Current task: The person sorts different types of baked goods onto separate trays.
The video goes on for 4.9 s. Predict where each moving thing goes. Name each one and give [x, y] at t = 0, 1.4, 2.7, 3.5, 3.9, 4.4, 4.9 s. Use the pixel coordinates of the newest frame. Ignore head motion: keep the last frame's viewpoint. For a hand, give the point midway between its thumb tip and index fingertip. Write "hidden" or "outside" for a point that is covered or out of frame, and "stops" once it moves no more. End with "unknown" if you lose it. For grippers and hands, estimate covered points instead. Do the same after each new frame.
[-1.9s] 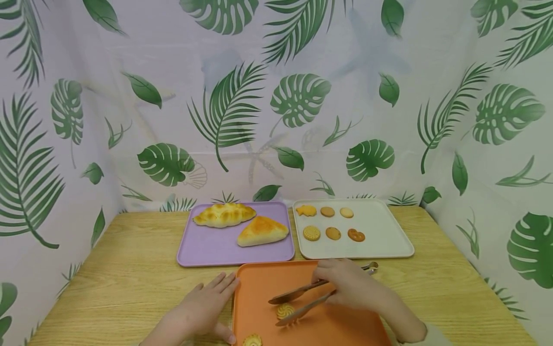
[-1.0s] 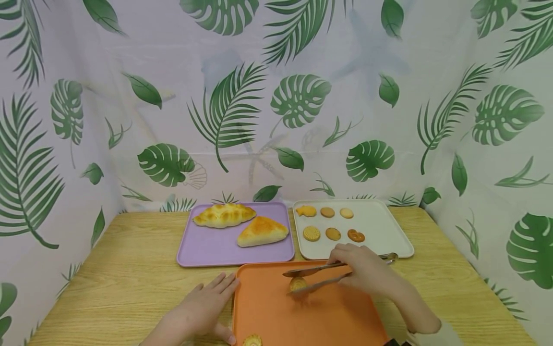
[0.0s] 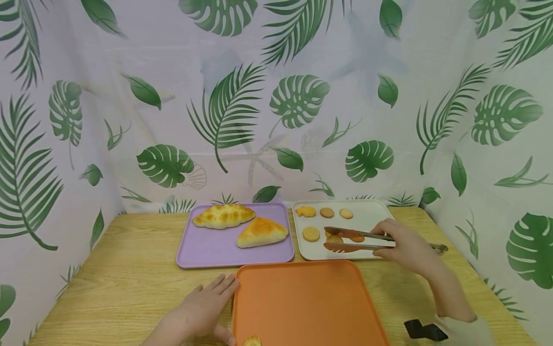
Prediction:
metal tongs: [372, 241] [390, 209] [396, 213] [405, 232] [396, 247] [371, 261] [337, 286]
round golden-brown cookie: [334, 239] [365, 200] [367, 214] stops
right hand: [372, 240] [388, 210] [394, 211] [400, 228] [389, 243] [366, 255] [336, 278]

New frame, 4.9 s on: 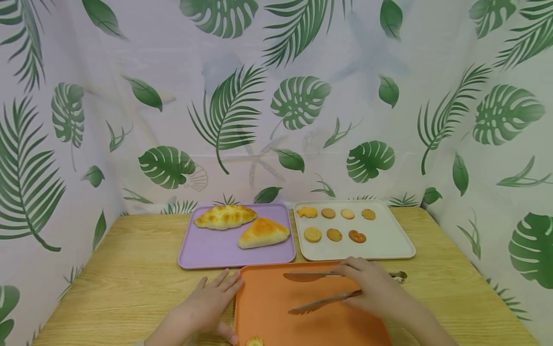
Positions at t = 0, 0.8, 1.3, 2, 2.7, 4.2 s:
metal tongs: [339, 286] [296, 323] [295, 325] [329, 294] [362, 263] [419, 245]
round pale yellow patterned cookie: [254, 342] [254, 342] [254, 342] [290, 310] [316, 267] [388, 226]
right hand: [338, 278] [302, 315] [303, 317] [333, 288] [360, 260] [415, 243]

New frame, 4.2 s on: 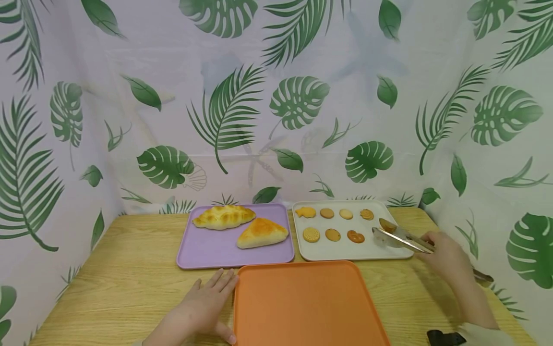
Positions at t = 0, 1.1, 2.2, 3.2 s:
metal tongs: [417, 245] [415, 240] [437, 270] [422, 285]
round pale yellow patterned cookie: [386, 226] [376, 235] stops
right hand: [413, 243] [411, 238] [432, 266] [422, 284]

